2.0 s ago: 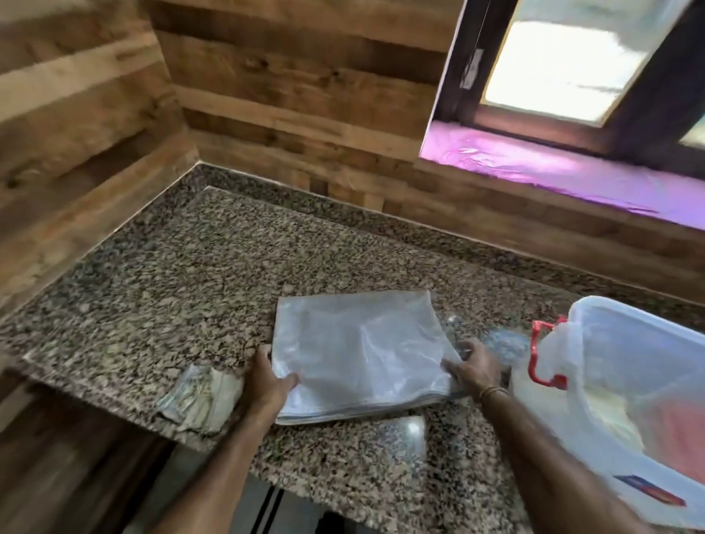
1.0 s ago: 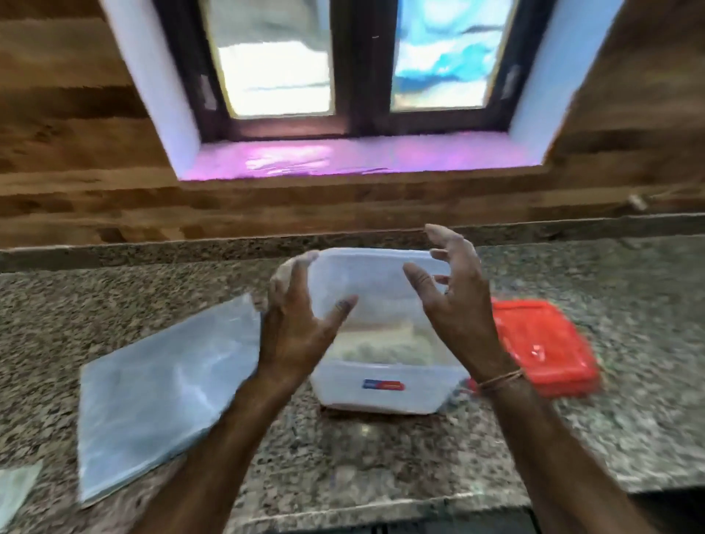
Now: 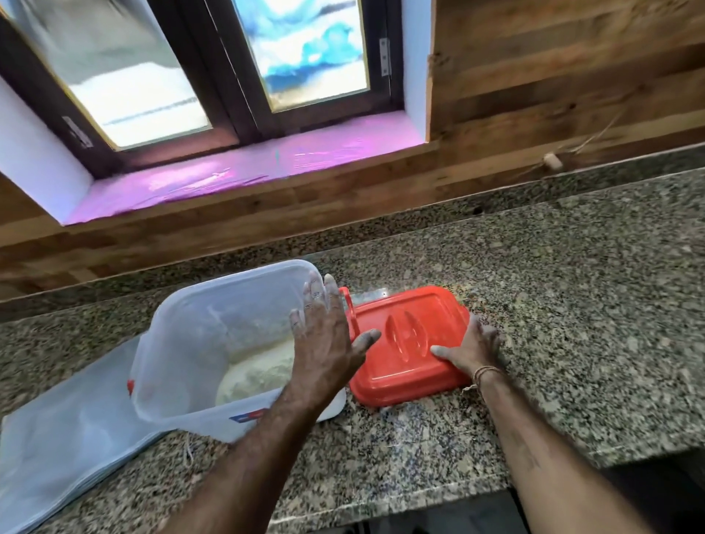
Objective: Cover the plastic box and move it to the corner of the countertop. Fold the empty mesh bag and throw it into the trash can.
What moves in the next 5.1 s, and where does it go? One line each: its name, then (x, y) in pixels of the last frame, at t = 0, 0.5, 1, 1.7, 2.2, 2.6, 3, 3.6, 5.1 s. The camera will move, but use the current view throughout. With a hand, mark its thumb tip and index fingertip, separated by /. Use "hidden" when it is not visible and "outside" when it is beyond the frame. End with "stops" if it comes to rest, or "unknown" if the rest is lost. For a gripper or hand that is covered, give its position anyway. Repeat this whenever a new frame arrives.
translucent white mesh bag: (72, 440) (72, 440) (72, 440) (72, 440) (72, 440) (72, 440) (72, 440) (72, 440) (81, 428)
clear plastic flour box: (233, 358) (233, 358) (233, 358) (233, 358) (233, 358) (233, 358) (233, 358) (258, 326) (274, 269)
red plastic lid: (408, 342) (446, 312) (294, 291) (290, 317) (281, 320) (275, 324) (268, 329) (256, 264) (246, 221)
left hand: (377, 324)/(322, 271) (375, 311)/(324, 272) (158, 299)/(142, 282) (155, 324)/(145, 322) (151, 326)/(137, 328) (141, 339)/(130, 339) (150, 344)/(126, 325) (180, 268)/(180, 277) (28, 490)/outside
right hand: (429, 350)/(471, 319) (494, 317)/(505, 310) (310, 283)/(334, 261) (286, 307)/(319, 294) (277, 313)/(319, 304) (283, 310)/(325, 301) (288, 306)/(316, 298) (278, 243)/(299, 258) (143, 421)/(171, 412)

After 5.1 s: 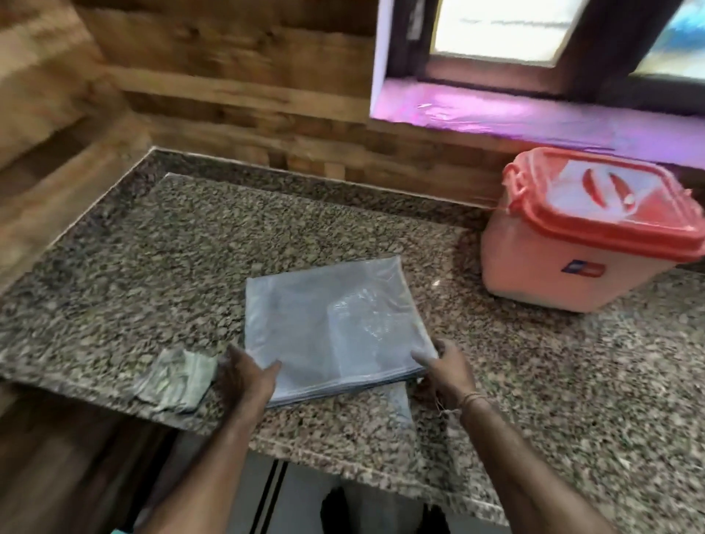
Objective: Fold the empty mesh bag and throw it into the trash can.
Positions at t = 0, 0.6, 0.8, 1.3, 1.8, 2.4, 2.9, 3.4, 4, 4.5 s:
translucent white mesh bag: (334, 328) (365, 318) (381, 354) (382, 375) (397, 291) (432, 389) (424, 390) (440, 387) (445, 387) (434, 358)
left hand: (282, 363)/(228, 351) (333, 369)/(320, 348) (330, 338)/(305, 314) (328, 344)/(317, 354) (328, 293)/(325, 318) (433, 423)/(371, 360) (418, 437)/(366, 375) (444, 420)/(384, 386) (425, 380)/(414, 380) (410, 367)/(403, 379)
right hand: (409, 353)/(422, 353) (401, 346)/(405, 351) (427, 360)/(429, 366) (448, 376)/(460, 388) (476, 296)/(471, 311) (511, 390)/(538, 400) (506, 377)/(519, 389) (481, 390)/(473, 391) (503, 376)/(508, 390) (490, 370)/(505, 397)

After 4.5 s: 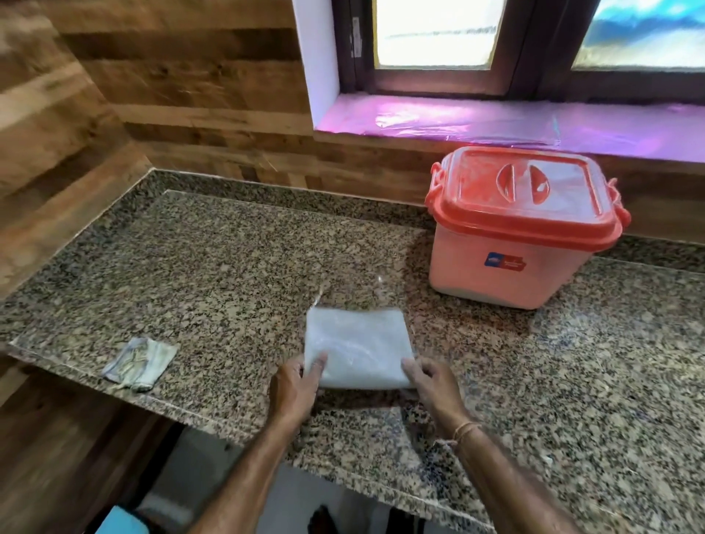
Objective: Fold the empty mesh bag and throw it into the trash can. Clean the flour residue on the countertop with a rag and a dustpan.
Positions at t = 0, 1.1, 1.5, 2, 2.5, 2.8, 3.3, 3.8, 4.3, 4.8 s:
translucent white mesh bag: (358, 349) (223, 421) outside outside outside outside outside stops
blue dustpan: (121, 523) (121, 523) (121, 523) (121, 523) (166, 531) (194, 520) (223, 526) (209, 522) (243, 477) (260, 488)
left hand: (323, 353)/(320, 366) (178, 453)/(171, 449) outside outside outside outside outside outside (115, 434)/(102, 417) (167, 367)/(157, 347)
right hand: (402, 359)/(415, 386) (254, 419)/(257, 417) outside outside outside outside outside outside outside outside

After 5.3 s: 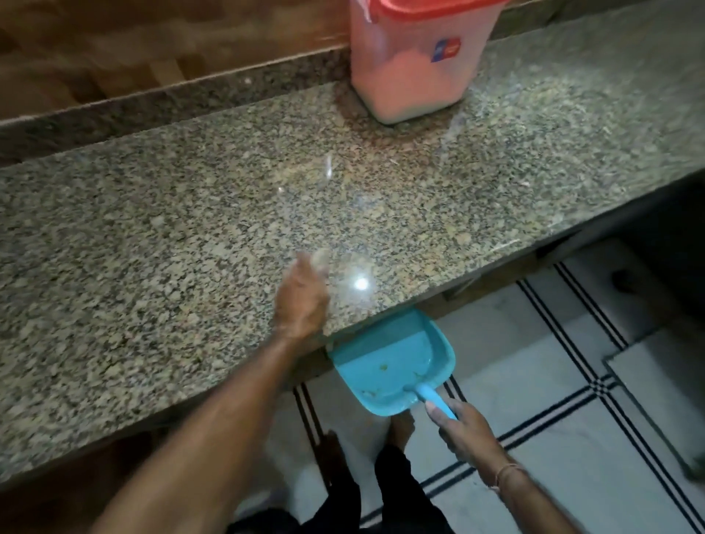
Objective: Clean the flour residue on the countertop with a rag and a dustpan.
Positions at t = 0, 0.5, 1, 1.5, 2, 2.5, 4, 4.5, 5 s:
blue dustpan: (393, 362) (441, 332) (472, 305) (475, 286) (470, 287) (496, 271) (589, 239) (599, 244) (630, 229)
small pale rag: (311, 270) (384, 272) (352, 242) (331, 193) (336, 149) (361, 134) (515, 114) (567, 116) (578, 113)
left hand: (323, 259)/(315, 264) (402, 273)/(387, 267) (375, 234)/(357, 239) (350, 186)/(334, 187) (344, 145)/(329, 149) (373, 129)/(356, 141) (530, 116)/(514, 120) (583, 111)/(566, 120) (594, 108)/(568, 121)
right hand: (426, 403)/(437, 423) (451, 376)/(459, 392) (478, 352)/(488, 370) (479, 336)/(481, 355) (479, 341)/(478, 357) (501, 332)/(504, 348) (581, 292)/(571, 301) (592, 298)/(583, 311) (618, 288)/(610, 304)

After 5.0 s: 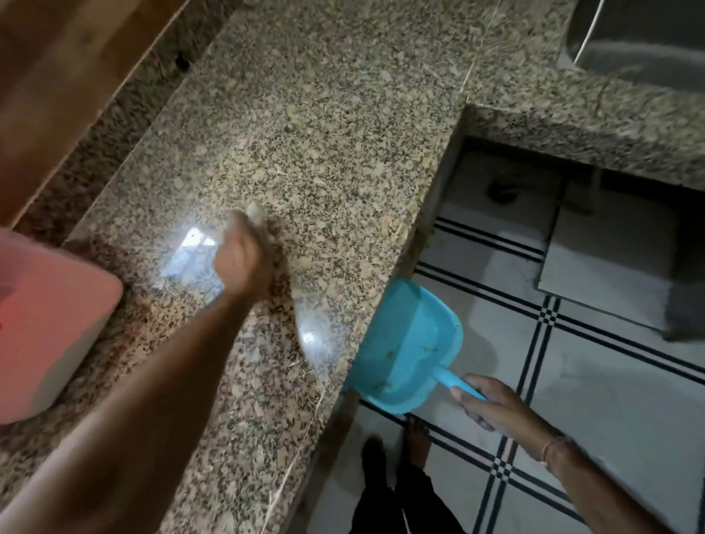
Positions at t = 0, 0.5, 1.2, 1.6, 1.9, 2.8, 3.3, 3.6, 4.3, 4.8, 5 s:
blue dustpan: (403, 346) (423, 338) (410, 359) (422, 422) (403, 464) outside outside outside outside outside outside
small pale rag: (251, 220) (219, 177) (330, 335) (345, 306) (286, 447) (84, 510) outside outside outside outside (228, 515)
left hand: (257, 211)/(253, 230) (217, 164)/(201, 174) (337, 330)/(343, 317) (366, 313)/(360, 302) (303, 462)/(308, 427) (88, 495)/(97, 494) outside outside outside outside (235, 496)/(230, 500)
right hand: (453, 389)/(461, 403) (462, 385)/(466, 398) (455, 410)/(456, 423) (479, 485)/(482, 486) (463, 529)/outside outside outside outside outside outside outside

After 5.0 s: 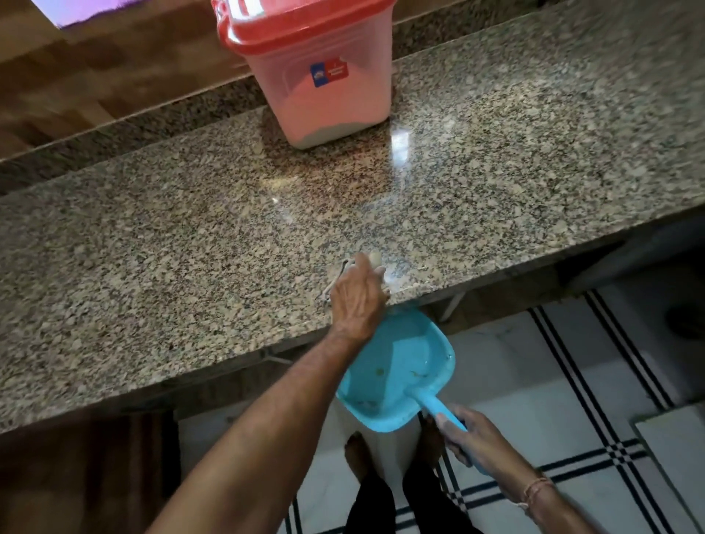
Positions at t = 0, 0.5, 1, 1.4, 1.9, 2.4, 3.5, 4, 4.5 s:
blue dustpan: (397, 369) (416, 357) (432, 348) (421, 350) (406, 348) (393, 346) (400, 357) (408, 357) (402, 351)
small pale rag: (359, 273) (353, 273) (375, 246) (421, 276) (401, 285) (357, 273) (417, 291) (403, 321) (395, 294)
left hand: (373, 267)/(365, 269) (359, 266)/(352, 273) (382, 232)/(376, 237) (426, 273)/(431, 267) (402, 293)/(391, 291) (362, 267)/(356, 274) (407, 298)/(409, 284) (394, 331)/(399, 311) (396, 304)/(394, 292)
right hand: (436, 415)/(443, 432) (456, 412)/(457, 427) (470, 406)/(465, 418) (453, 411)/(449, 420) (421, 402)/(422, 417) (406, 403)/(404, 419) (407, 414)/(405, 428) (412, 411)/(409, 423) (414, 407)/(410, 417)

